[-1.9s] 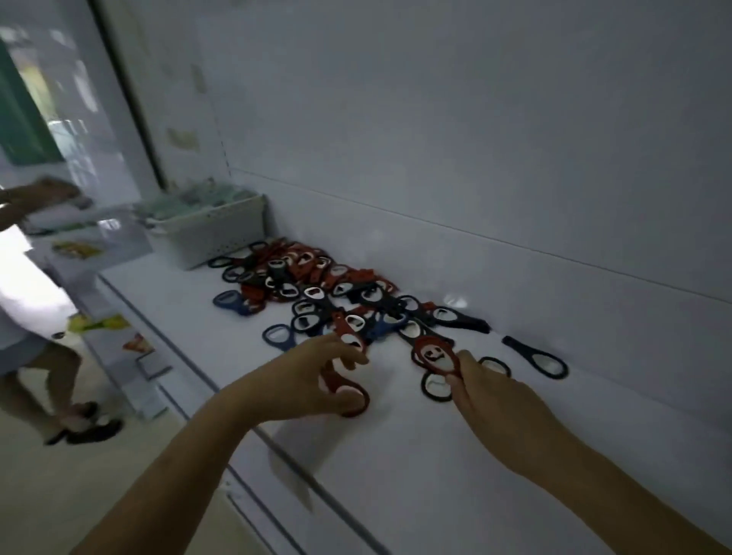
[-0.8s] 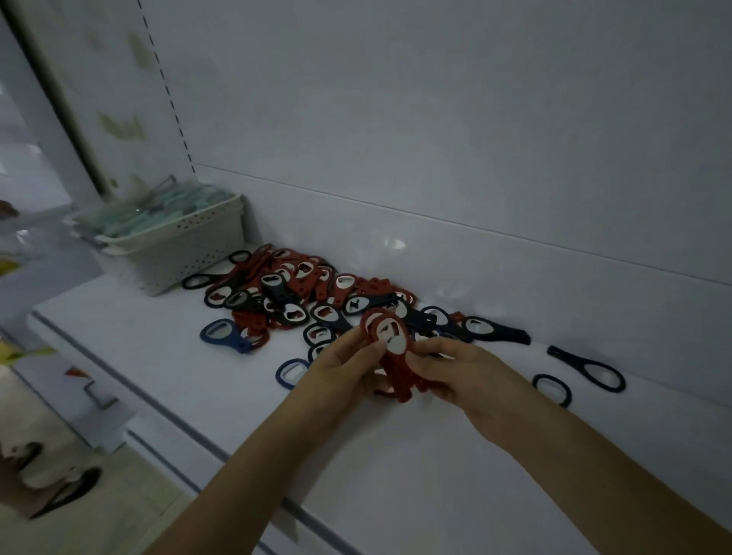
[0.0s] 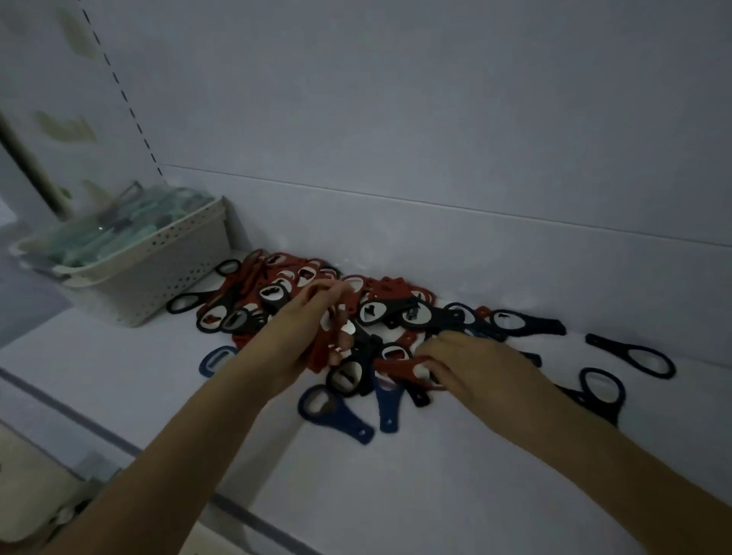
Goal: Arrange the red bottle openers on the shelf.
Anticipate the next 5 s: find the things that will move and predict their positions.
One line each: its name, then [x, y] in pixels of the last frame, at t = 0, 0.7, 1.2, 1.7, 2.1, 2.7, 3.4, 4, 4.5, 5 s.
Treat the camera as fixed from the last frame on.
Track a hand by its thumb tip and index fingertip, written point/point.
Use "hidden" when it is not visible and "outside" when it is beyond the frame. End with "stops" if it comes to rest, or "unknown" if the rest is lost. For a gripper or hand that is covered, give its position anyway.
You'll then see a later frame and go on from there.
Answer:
stack of red bottle openers: [326, 332] [303, 306] [314, 312] [314, 300] [301, 291] [304, 296] [305, 310] [297, 305] [297, 298] [304, 294]
red bottle opener: [407, 371] [397, 354] [402, 341] [319, 279] hidden hidden hidden hidden hidden hidden
red bottle opener: hidden hidden hidden hidden [398, 287] [404, 272] [353, 272] [372, 262] [353, 254] hidden
left hand: [343, 288]/[358, 292] [327, 288]/[331, 277] [329, 286]/[348, 276] [315, 257]/[332, 256] [308, 246]/[332, 251] [311, 253]/[338, 257] [321, 265]/[354, 291] [315, 296]/[341, 280] [315, 300]/[337, 260] [308, 265]/[324, 246]
right hand: [426, 367]/[417, 363] [392, 320]/[425, 340] [408, 297]/[421, 326] [326, 260]/[331, 275] [380, 283]/[423, 301] [392, 270]/[412, 273] [341, 277]/[341, 279] [359, 258]/[360, 267] [344, 246]/[342, 248] [370, 293]/[365, 296]

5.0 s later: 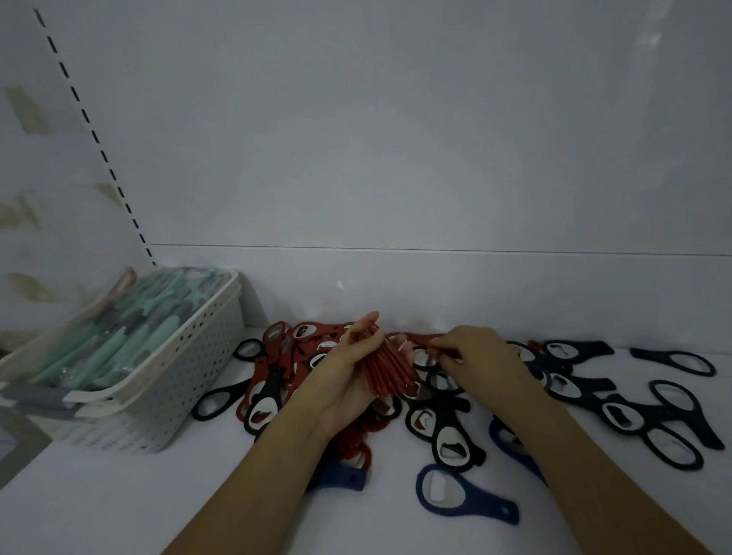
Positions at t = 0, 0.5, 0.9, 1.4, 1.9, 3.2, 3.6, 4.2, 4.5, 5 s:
stack of red bottle openers: [384, 366] [365, 351] [382, 354] [442, 375] outside outside outside outside outside outside
left hand: [389, 334]/[390, 310] [355, 310]/[359, 305] [365, 309]/[384, 310] [461, 398]/[470, 346] outside outside outside outside outside [553, 411]/[492, 378]
right hand: [437, 351]/[428, 355] [423, 327]/[420, 336] [369, 380]/[366, 371] [465, 412]/[477, 403] outside outside outside outside outside [568, 361]/[540, 335]

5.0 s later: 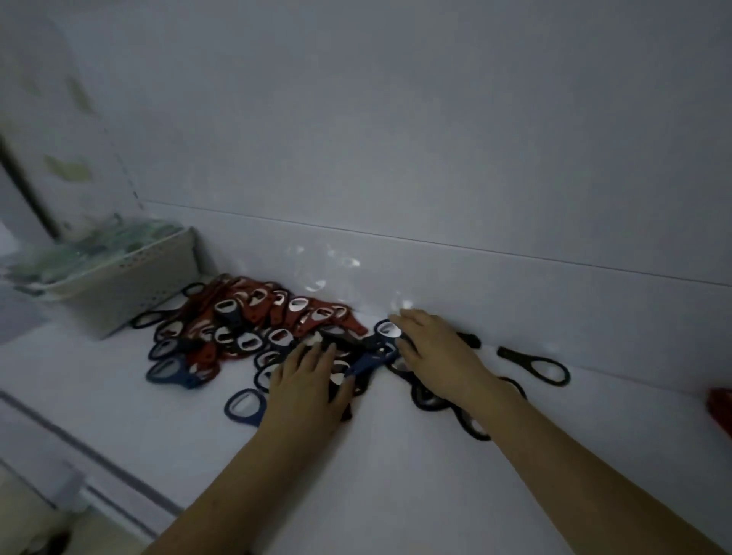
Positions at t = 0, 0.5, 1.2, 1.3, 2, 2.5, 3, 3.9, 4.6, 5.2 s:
stack of red bottle openers: hidden hidden hidden hidden [308, 301] [281, 298] [281, 291] [262, 273] [226, 286] [204, 285]
red bottle opener: hidden [375, 329] [385, 347] [386, 349] [356, 291] hidden hidden hidden hidden hidden
red bottle opener: [347, 319] [347, 319] [347, 319] [347, 319] [347, 319] [336, 315] [336, 303] hidden hidden hidden
blue bottle opener: [375, 358] [395, 372] [397, 382] stops
left hand: [354, 370]/[334, 339] [321, 362]/[329, 330] [328, 325]/[320, 306] [323, 321]/[324, 307] [309, 286]/[324, 290] [296, 290]/[287, 291] [280, 274]/[304, 288] [272, 276]/[280, 273] [240, 298]/[250, 289] [216, 274]/[229, 276]
right hand: [398, 337]/[390, 312] [376, 343]/[377, 353] [358, 335]/[373, 336] [368, 335]/[377, 333] [362, 285]/[361, 291] [342, 326]/[361, 322] [338, 301]/[352, 304] [324, 300]/[325, 297] [251, 372]/[275, 300] [260, 358]/[280, 341]

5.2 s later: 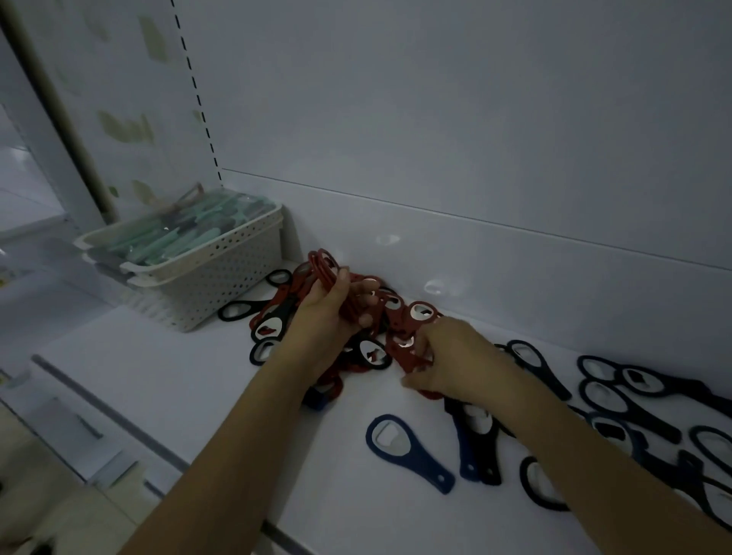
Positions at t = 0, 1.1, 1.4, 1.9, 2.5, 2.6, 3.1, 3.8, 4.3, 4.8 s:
stack of red bottle openers: [332, 281] [324, 283] [338, 291] [349, 293] [368, 287] [376, 292] [340, 279] [349, 285] [381, 305] [388, 304]
red bottle opener: hidden [390, 313] [424, 292] hidden hidden hidden hidden hidden hidden hidden
red bottle opener: hidden hidden [421, 342] [421, 342] [421, 342] [421, 342] [426, 342] [422, 314] [410, 301] hidden
left hand: [346, 269]/[361, 272] [349, 273]/[348, 289] [366, 304]/[365, 297] [364, 295]/[386, 284] [380, 303]/[393, 291] [390, 310]/[403, 294] [360, 283]/[367, 278] [374, 303]/[379, 285] [394, 304]/[407, 302] [408, 334]/[416, 313]
right hand: [398, 377]/[417, 357] [385, 326]/[386, 304] [441, 291]/[439, 303] [362, 297]/[358, 279] [358, 283]/[373, 224] [357, 289]/[371, 223] [422, 348]/[441, 323] [436, 316]/[442, 317] [405, 279]/[398, 271] [362, 302]/[364, 266]

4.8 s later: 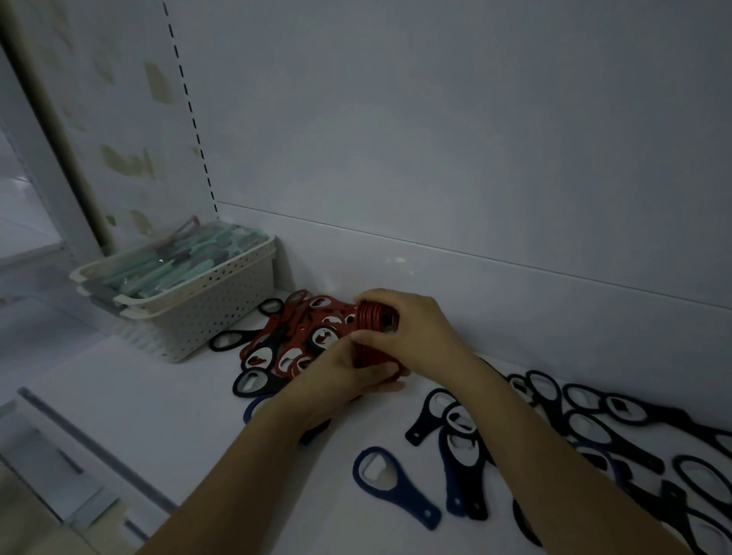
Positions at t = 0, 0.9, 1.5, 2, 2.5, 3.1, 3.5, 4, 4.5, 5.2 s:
stack of red bottle openers: [375, 334] [683, 434] outside outside outside outside outside outside outside hidden
left hand: [395, 363]/[403, 342] [698, 482]/[683, 477] outside outside outside outside outside outside outside outside
right hand: [349, 333]/[353, 297] outside outside outside outside outside outside outside outside outside

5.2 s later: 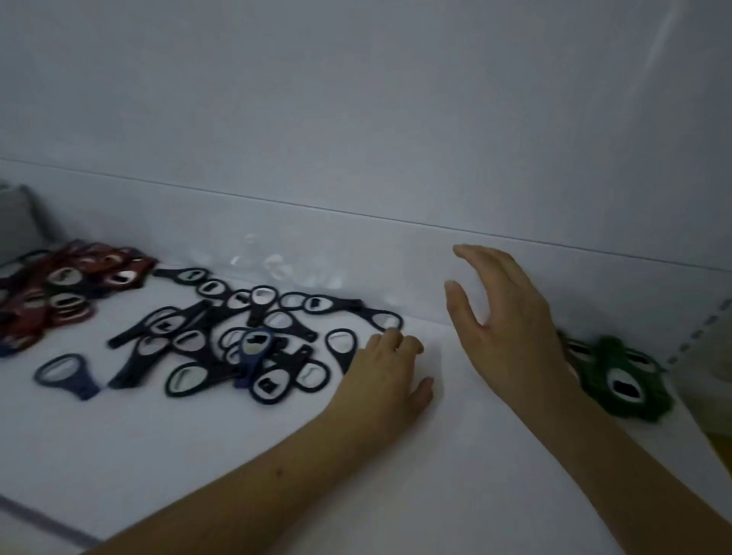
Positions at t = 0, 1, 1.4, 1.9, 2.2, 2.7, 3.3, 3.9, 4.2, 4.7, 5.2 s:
bunch of red bottle openers: hidden hidden [47, 281] [63, 258] [40, 254] [27, 244] [3, 233] [11, 235] [12, 233] [9, 232] outside
red bottle opener: hidden hidden [93, 284] [62, 333] [62, 333] [63, 323] hidden hidden hidden hidden hidden
red bottle opener: hidden hidden hidden hidden hidden [3, 309] [3, 309] outside [33, 217] [8, 221] hidden
left hand: [432, 369]/[423, 337] [17, 320]/[22, 282] [58, 290]/[68, 288] [62, 241]/[89, 249] [47, 240]/[60, 254] [31, 241]/[59, 240] [10, 224]/[36, 229] [5, 213]/[43, 218] [2, 210]/[50, 227] [8, 216]/[53, 231] [21, 249]/[38, 257]
right hand: [452, 282]/[457, 251] [54, 303]/[53, 291] [113, 275]/[128, 232] [97, 231]/[92, 232] [84, 232]/[87, 233] [35, 325]/[69, 321] [24, 225]/[39, 242] [4, 305]/[18, 295] [45, 221]/[42, 230] [23, 223]/[30, 226] outside

